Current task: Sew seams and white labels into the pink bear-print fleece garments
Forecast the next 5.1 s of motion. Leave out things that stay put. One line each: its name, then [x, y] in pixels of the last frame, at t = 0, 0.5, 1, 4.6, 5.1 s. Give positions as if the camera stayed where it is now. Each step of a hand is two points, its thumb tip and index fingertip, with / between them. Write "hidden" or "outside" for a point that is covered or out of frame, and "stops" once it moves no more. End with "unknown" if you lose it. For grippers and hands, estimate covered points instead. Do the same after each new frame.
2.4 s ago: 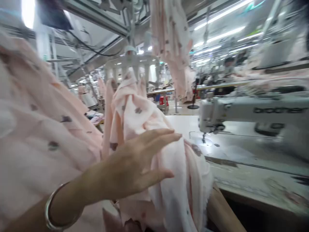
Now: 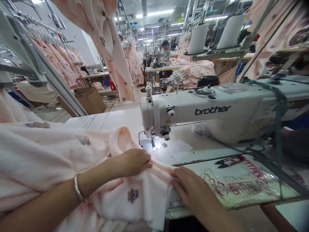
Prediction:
pink bear-print fleece garment: [82, 168] [88, 167] [95, 163] [84, 164] [86, 164]
left hand: [151, 165]/[144, 168] [163, 173]/[160, 166] [163, 169]/[164, 169] [149, 142]/[149, 144] [149, 142]/[149, 143]
right hand: [179, 183]/[173, 185] [173, 168]/[173, 170] [171, 169]/[175, 168] [176, 158]/[164, 157] [173, 157]/[159, 158]

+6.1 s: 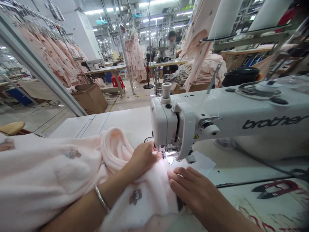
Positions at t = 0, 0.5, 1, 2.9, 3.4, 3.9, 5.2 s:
left hand: [157, 153]/[157, 153] [154, 150]/[153, 151] [151, 147]/[153, 148] unknown
right hand: [181, 186]/[172, 189] [173, 179]/[164, 180] [171, 188]/[159, 178] unknown

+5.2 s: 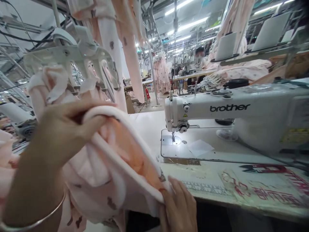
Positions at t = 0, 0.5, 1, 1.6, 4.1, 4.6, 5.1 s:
pink bear-print fleece garment: hidden [117, 147] [125, 140] [125, 144] [132, 141] stops

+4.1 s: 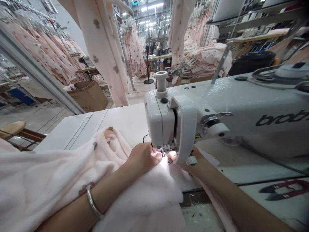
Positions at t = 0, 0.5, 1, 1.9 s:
pink bear-print fleece garment: [87, 180] [84, 183] [84, 182] [81, 185]

